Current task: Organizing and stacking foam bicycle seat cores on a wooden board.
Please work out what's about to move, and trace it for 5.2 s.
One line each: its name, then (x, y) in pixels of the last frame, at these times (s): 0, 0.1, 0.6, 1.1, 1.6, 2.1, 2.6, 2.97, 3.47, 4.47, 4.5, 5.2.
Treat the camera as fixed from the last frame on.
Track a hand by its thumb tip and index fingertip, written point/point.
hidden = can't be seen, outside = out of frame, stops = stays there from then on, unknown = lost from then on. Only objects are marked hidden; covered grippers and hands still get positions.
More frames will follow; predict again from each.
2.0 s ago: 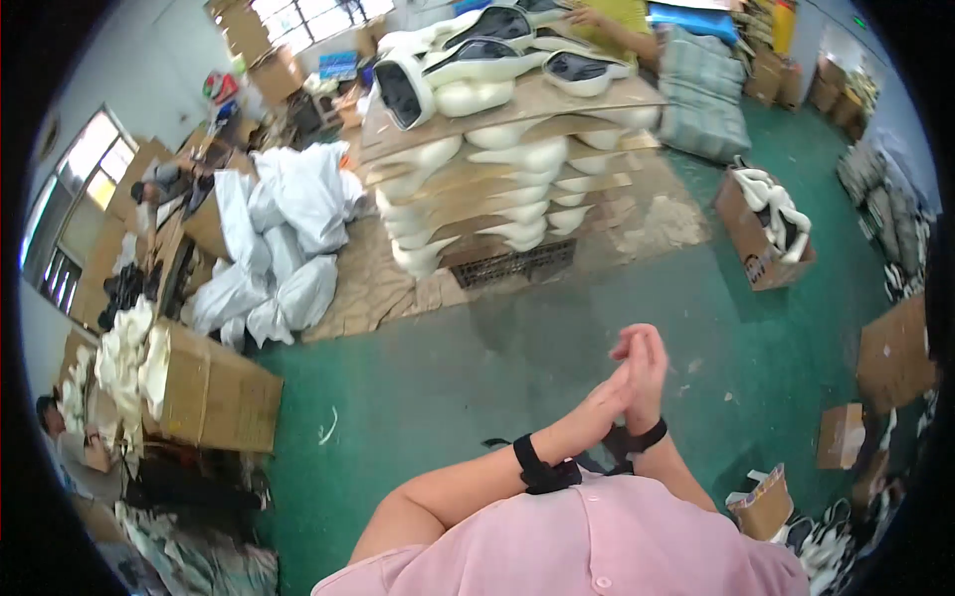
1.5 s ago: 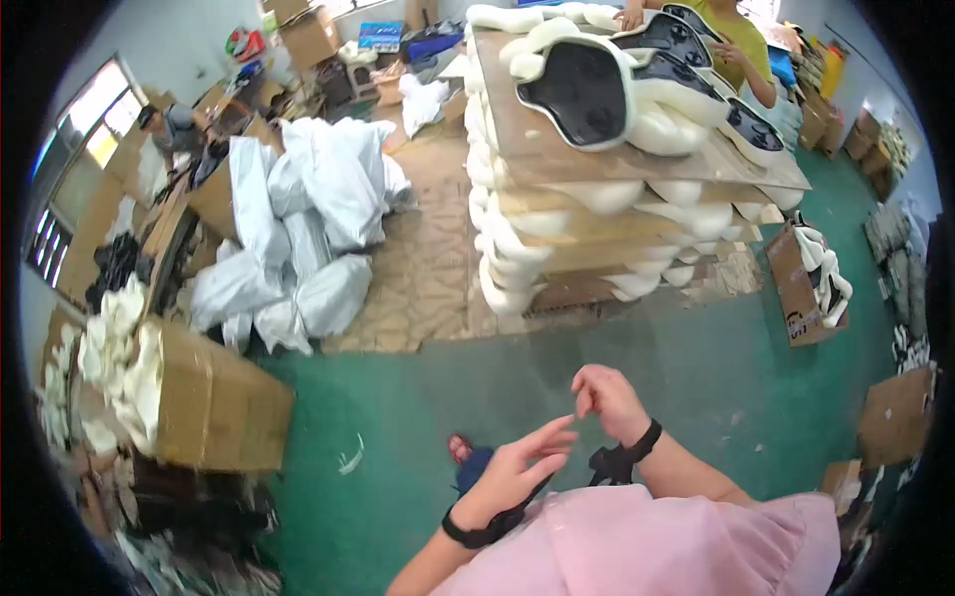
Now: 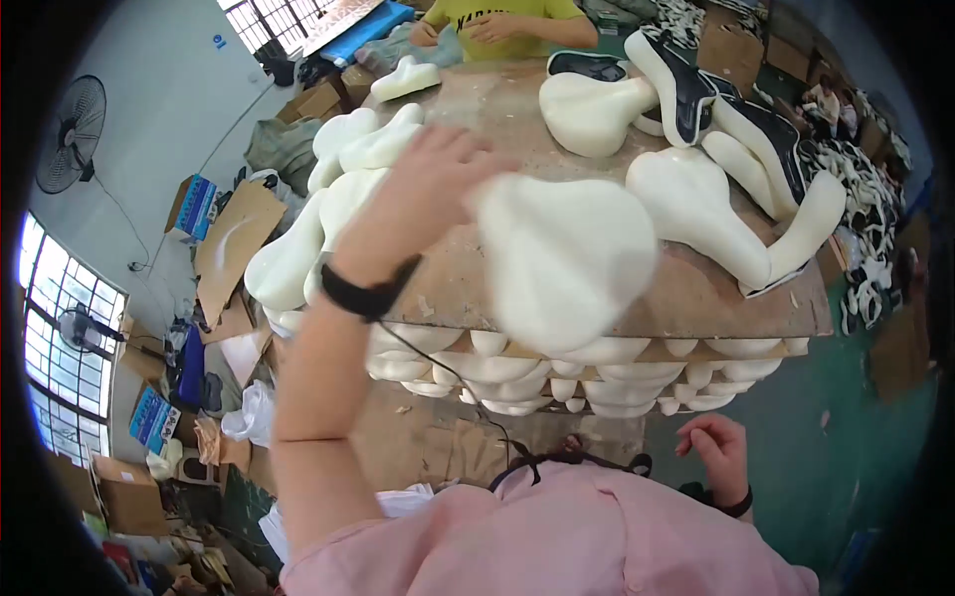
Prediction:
white foam bicycle seat core: (564, 256) (470, 269) (465, 265) (406, 278) (409, 261) stops
white foam bicycle seat core: (691, 206) (691, 206) (691, 206) (691, 206) (691, 206) (581, 209) (497, 210) (500, 199) stops
white foam bicycle seat core: (806, 228) (806, 228) (806, 228) (806, 228) (806, 228) (806, 228) (806, 228) (806, 228) (841, 278) (619, 240) (622, 236) (601, 256)
left hand: (465, 207)/(508, 167) (415, 188)/(469, 173) (295, 225)/(301, 185) (260, 272)/(267, 254) (230, 280)/(236, 270) (269, 312)/(276, 298) (368, 333)/(375, 305) (373, 327)/(376, 295) (373, 329)/(377, 299) (372, 341)/(379, 306) (371, 342)/(378, 307) (376, 332)/(376, 302)
right hand: (692, 434)/(682, 435) (695, 409)/(684, 413) (506, 238)/(520, 201) (420, 270)/(444, 239) (539, 250)/(559, 223) (607, 277)/(625, 207) (468, 309)/(501, 251) (602, 272)/(609, 232) (799, 324)/(827, 306) (668, 215)/(639, 196) (661, 207)/(634, 190) (620, 219)/(611, 208)

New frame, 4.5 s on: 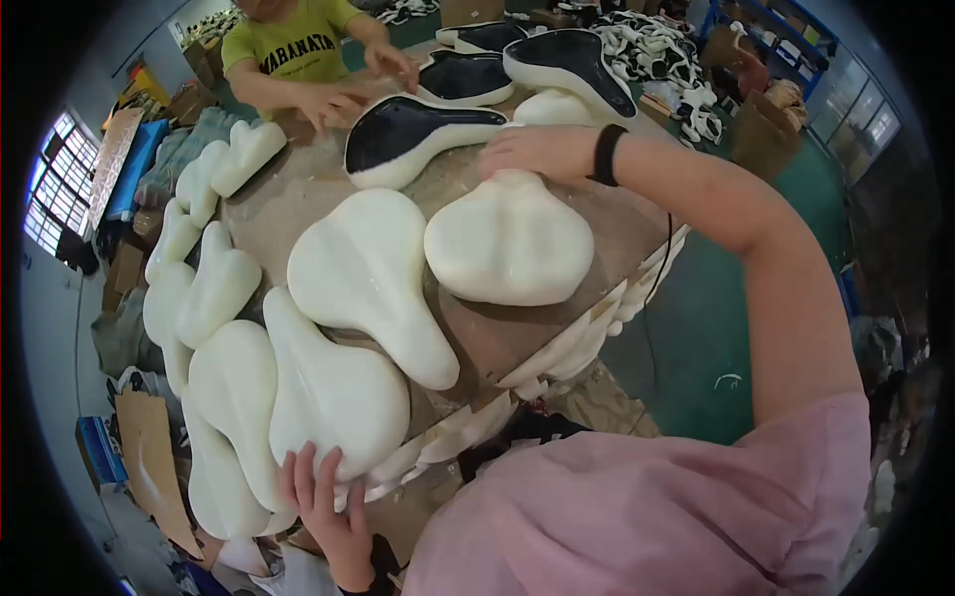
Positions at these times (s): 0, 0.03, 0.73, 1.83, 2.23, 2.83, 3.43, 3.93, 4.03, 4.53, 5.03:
white foam bicycle seat core: (509, 238) (508, 233) (505, 266) (491, 272) stops
cream foam bicycle seat core: (567, 66) (567, 66) (567, 66) (534, 158) (527, 174) stops
white foam bicycle seat core: (552, 109) (552, 109) (552, 109) (552, 109) (552, 109) (593, 82) (625, 196) (633, 187) stops
left hand: (357, 489)/(335, 456) (357, 490)/(335, 457) (356, 482)/(332, 457) (361, 476)/(343, 455) (351, 470)/(334, 450) (334, 486)/(305, 461) (347, 481)/(318, 461) (364, 483)/(317, 461) (334, 491)/(286, 475) (268, 503)/(250, 489) (531, 430)/(500, 400)
right hand: (527, 181)/(491, 181) (515, 178)/(482, 178) (486, 214)/(469, 209) (619, 178)/(582, 189) (578, 221)/(583, 212) (544, 105)/(529, 76) (607, 162)/(615, 155) (645, 123)/(632, 130) (662, 131)/(643, 131) (675, 185)/(653, 166) (727, 256)/(727, 227)

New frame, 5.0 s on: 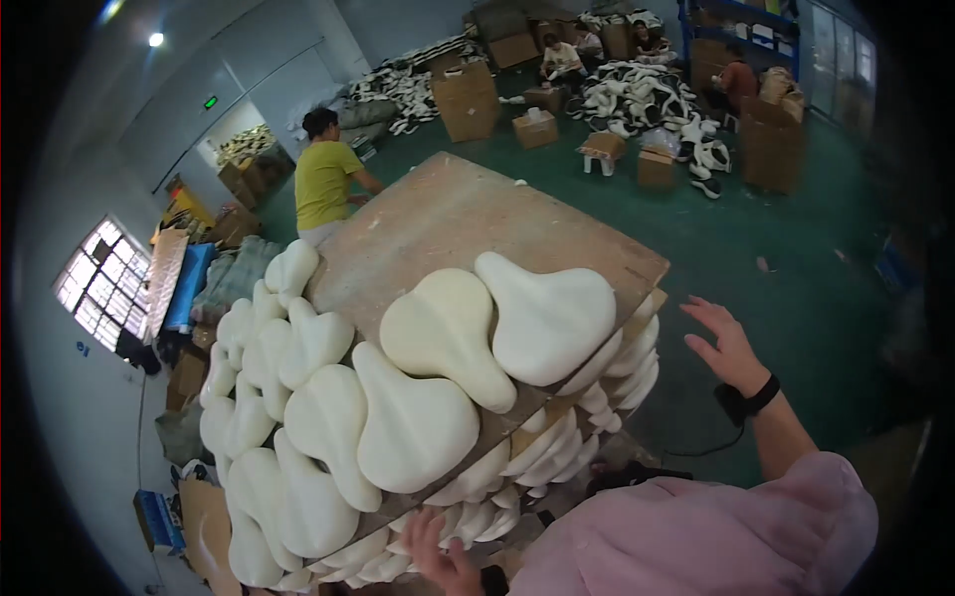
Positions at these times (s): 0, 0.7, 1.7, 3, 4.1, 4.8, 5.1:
white foam bicycle seat core: hidden hidden hidden hidden (434, 185) (426, 218) (432, 220)
white foam bicycle seat core: hidden hidden hidden hidden (373, 227) (349, 265) (350, 265)
left hand: (460, 536)/(433, 511) (613, 441)/(607, 421) (648, 315)/(638, 286) (679, 361)/(654, 334) (372, 339)/(360, 322) (316, 282)/(317, 250) (314, 282)/(307, 251)
right hand: (690, 343)/(687, 308) (758, 366)/(752, 362) (804, 343)/(797, 347) (755, 276)/(751, 279) (527, 187)/(523, 189) (438, 187)/(408, 191) (466, 195)/(436, 185)

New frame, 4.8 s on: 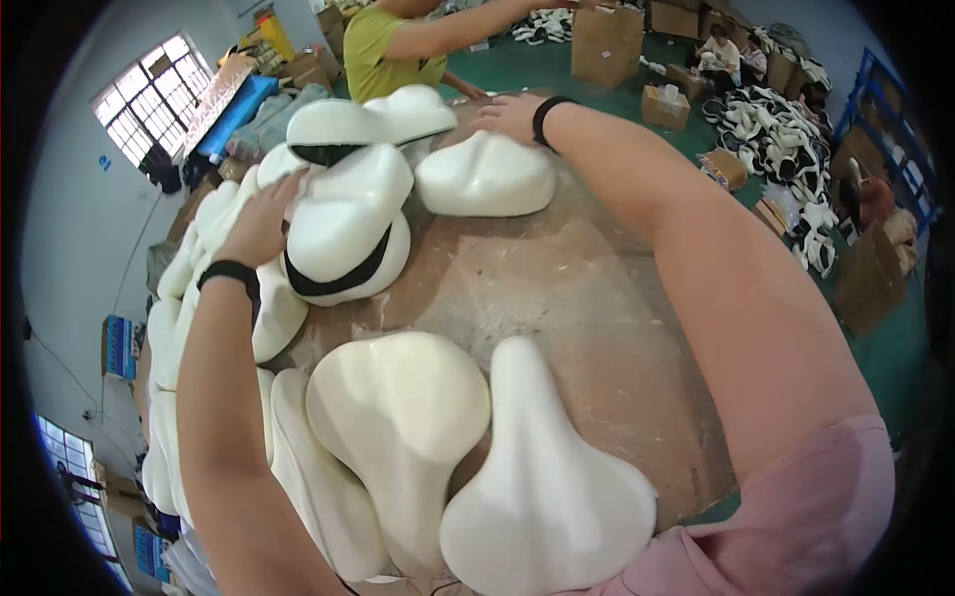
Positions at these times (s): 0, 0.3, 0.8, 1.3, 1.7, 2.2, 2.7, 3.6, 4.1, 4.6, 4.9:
white foam bicycle seat core: (485, 173) (488, 185) (646, 359) (636, 372) stops
white foam bicycle seat core: (343, 207) (346, 206) (358, 189) (293, 131) (463, 125) (436, 172) (524, 398) (401, 529) (409, 585) outside (395, 593)
white foam bicycle seat core: (355, 271) (355, 271) (376, 279) (350, 164) (670, 361) (741, 347) (793, 444) hidden hidden hidden hidden
left hand: (296, 212)/(310, 168) (292, 212)/(297, 166) (279, 222)/(281, 168) (259, 195)/(262, 187) (308, 323)/(276, 200) (296, 332)/(214, 204) (363, 415)/(275, 304) (360, 443)/(322, 355) (311, 482)/(288, 429) (339, 560)/(256, 465) (303, 583)/(218, 436)
right hand: (523, 135)/(480, 121) (555, 171)/(520, 134) (675, 460)/(696, 350) (717, 465)/(715, 407) (623, 137)/(486, 184) (442, 67)/(355, 131) (654, 154)/(528, 162) (776, 404)/(604, 246) (788, 529)/(707, 401) (828, 545)/(742, 443) (834, 358)/(648, 347)

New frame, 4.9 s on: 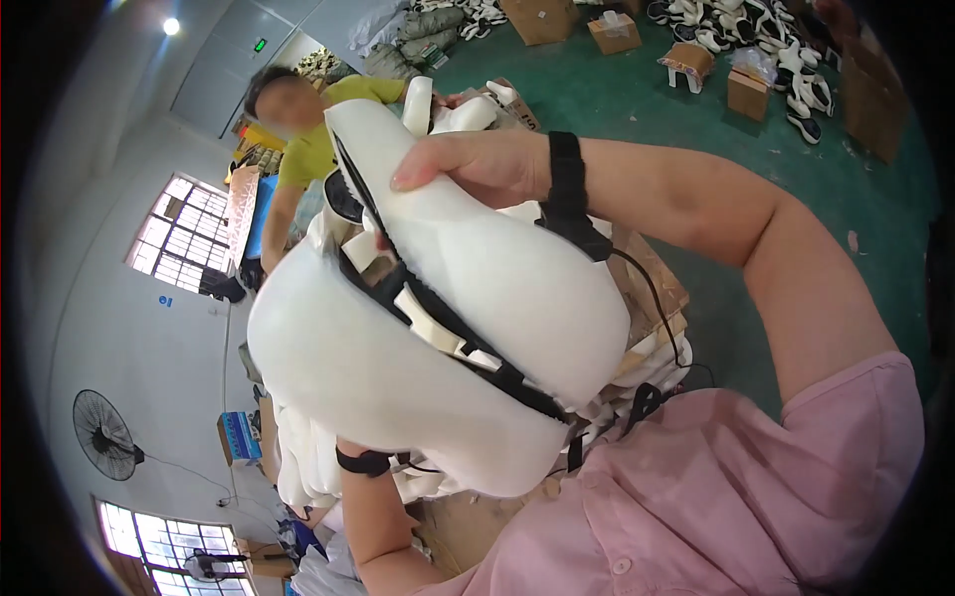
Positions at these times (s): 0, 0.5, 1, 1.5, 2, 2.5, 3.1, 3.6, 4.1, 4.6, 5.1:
white foam bicycle seat core: (380, 372) (292, 286) (332, 279) (346, 264) (374, 248) (368, 251) (362, 253) stops
white foam bicycle seat core: (492, 268) (422, 140) (400, 141) (390, 185) (351, 220) (401, 228) (412, 242) (406, 247) stops
white foam bicycle seat core: hidden (440, 136) (440, 136) (440, 136) (440, 136) (440, 136) (440, 136) (440, 136) (440, 136) (440, 136) (434, 113)
left hand: (344, 386)/(310, 327) (315, 325)/(321, 327) (332, 314)/(328, 330) (360, 281)/(335, 275) (391, 265)/(362, 261) (387, 271)/(381, 257) (386, 274)/(361, 251) (354, 347)/(333, 301) (332, 460)/(317, 432) (338, 471)/(324, 448) (345, 471)/(334, 449)
right hand: (393, 181)/(374, 210) (453, 87)/(417, 66) (462, 140)/(383, 134) (463, 176)/(390, 185) (428, 209)/(357, 197) (381, 204)/(401, 155) (417, 202)/(422, 191) (448, 124)/(453, 100) (474, 130)/(480, 92) (479, 84)/(485, 51) (482, 105)/(448, 95)

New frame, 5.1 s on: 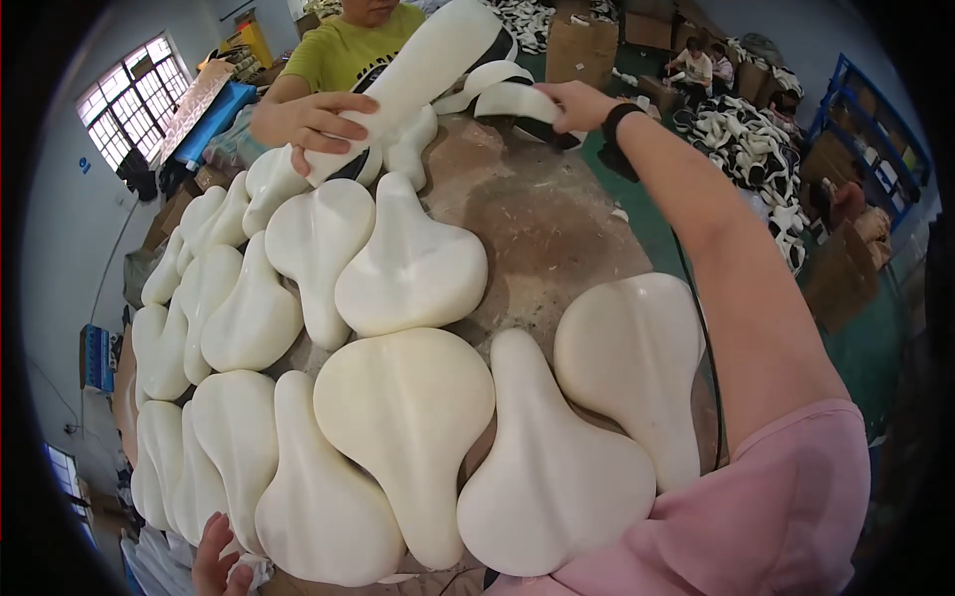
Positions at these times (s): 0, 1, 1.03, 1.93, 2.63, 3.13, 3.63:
white foam bicycle seat core: (525, 110) (707, 149) (711, 145) (587, 225) (569, 217) (562, 220) (562, 220)
left hand: (248, 567)/(224, 522) (254, 588)/(228, 538) (254, 588)/(229, 537) outside/(266, 566) (273, 581)/(245, 532) (280, 559)/(258, 510) outside/(287, 584)
right hand: (554, 132)/(521, 97) (747, 160)/(742, 143) (746, 159)/(742, 136) (599, 223)/(585, 176) (578, 203)/(570, 175) (596, 191)/(578, 165) (618, 180)/(588, 191)

